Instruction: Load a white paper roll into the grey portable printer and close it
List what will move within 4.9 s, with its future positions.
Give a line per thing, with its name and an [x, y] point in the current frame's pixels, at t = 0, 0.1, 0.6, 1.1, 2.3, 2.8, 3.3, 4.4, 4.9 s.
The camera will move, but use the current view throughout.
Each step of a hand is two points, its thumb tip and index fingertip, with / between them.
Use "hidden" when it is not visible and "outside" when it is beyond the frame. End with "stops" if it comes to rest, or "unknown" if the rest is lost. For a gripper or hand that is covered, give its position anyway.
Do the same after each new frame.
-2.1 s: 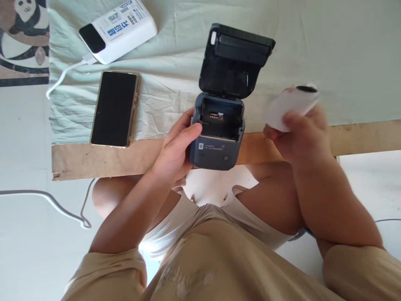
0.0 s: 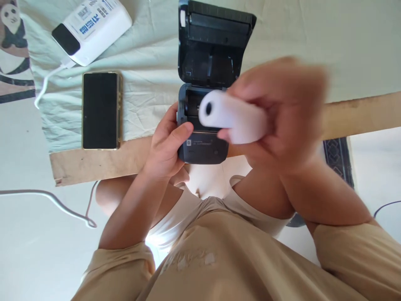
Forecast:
grey portable printer: [204, 105] [206, 104] [203, 106] [200, 106] [199, 124] [199, 123] [197, 122] [206, 108] [210, 108]
white paper roll with narrow core: hidden [210, 111] [196, 118] [195, 129] [189, 165] [193, 162] [186, 158] [216, 138] [318, 67]
left hand: [190, 114]/[194, 111] [191, 116]/[193, 110] [194, 120]/[193, 108] [195, 127]/[191, 111] unknown

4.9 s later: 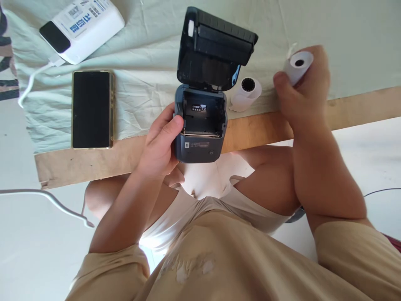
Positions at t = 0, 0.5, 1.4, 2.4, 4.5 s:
grey portable printer: [203, 105] [200, 107] [200, 103] [194, 105] [191, 115]
white paper roll with narrow core: [296, 69] [278, 70] stops
white paper roll with wide core: [246, 93] [246, 93] [240, 98] [205, 113] [195, 143]
left hand: [179, 106]/[194, 112] [178, 107]/[192, 111] [180, 104]/[189, 108] [180, 110]/[188, 103] [158, 95]/[177, 117]
right hand: [274, 82]/[287, 68] [283, 78]/[313, 41] [230, 114]/[230, 75] [208, 122]/[203, 129] [202, 136]/[202, 89]

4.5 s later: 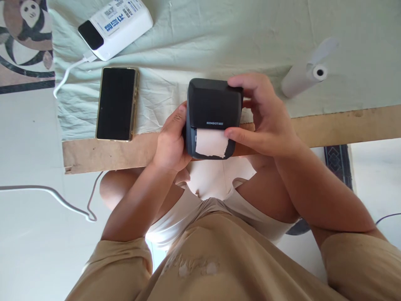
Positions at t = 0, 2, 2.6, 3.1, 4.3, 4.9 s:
grey portable printer: [213, 115] [210, 102] [215, 100] hidden [213, 101] [210, 97]
white paper roll with narrow core: [305, 79] [305, 79] [305, 75] [311, 76] [319, 67] [221, 97]
white paper roll with wide core: [211, 142] [261, 85] stops
left hand: [183, 93]/[198, 115] [191, 101]/[202, 109] [199, 103]/[206, 107] unknown
right hand: [223, 136]/[228, 90] [255, 103]/[266, 81] [293, 95]/[306, 65] [316, 75]/[317, 66] [317, 62]/[334, 44] [224, 106]/[218, 91]

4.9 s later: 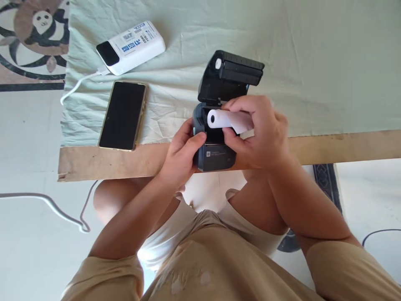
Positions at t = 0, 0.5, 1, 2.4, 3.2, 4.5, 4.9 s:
grey portable printer: [216, 117] [218, 120] [224, 122] [215, 137] [221, 131] [224, 123] [225, 123]
white paper roll with narrow core: [229, 120] [220, 134] [225, 144] [215, 165] [222, 141] [312, 105] [292, 107]
left hand: [205, 129]/[208, 122] [205, 130]/[209, 124] [221, 145]/[207, 111] [193, 129]/[208, 125] [203, 126]/[214, 118] [205, 118]/[215, 117] [201, 121]/[217, 123]
right hand: [228, 125]/[225, 114] [225, 140]/[221, 145] [256, 125]/[253, 100] [223, 148]/[224, 105] [264, 117]/[276, 128] [265, 130]/[268, 108] [306, 109]/[324, 87]

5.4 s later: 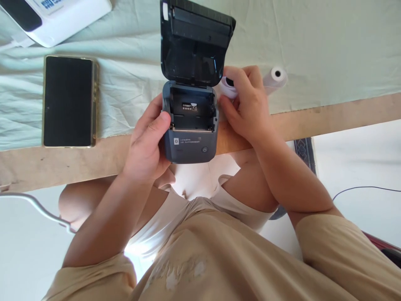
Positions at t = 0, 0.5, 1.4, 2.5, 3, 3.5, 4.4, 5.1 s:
grey portable printer: [192, 104] [191, 104] [190, 103] [193, 106] [189, 107] [192, 107] [194, 121] [192, 124]
white paper roll with wide core: [228, 86] [245, 77] [232, 95] [200, 110] [193, 122] [195, 131] [196, 159] [194, 160]
left hand: [163, 103]/[184, 101] [159, 105]/[178, 97] [166, 107]/[177, 96] [183, 126]/[176, 93] [176, 124]/[179, 96] [190, 134]/[181, 96] [186, 135]/[181, 103] [175, 137]/[181, 112]
right hand: [229, 97]/[217, 73] [245, 90]/[242, 64] [229, 92]/[225, 78] [201, 119]/[199, 106] [202, 119]/[194, 127] [205, 137]/[200, 129] [207, 138]/[202, 95] [200, 143]/[194, 98]

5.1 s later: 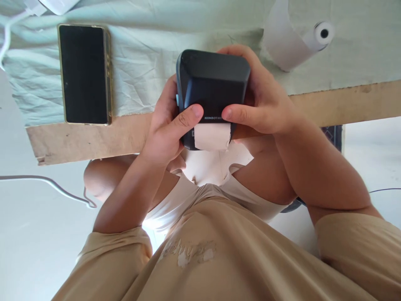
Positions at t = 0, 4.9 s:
grey portable printer: [211, 94] [216, 77]
white paper roll with wide core: [212, 136] [260, 60]
left hand: [193, 105]/[198, 79] [180, 65]/[207, 86]
right hand: [220, 117]/[214, 63] [315, 37]/[314, 19]

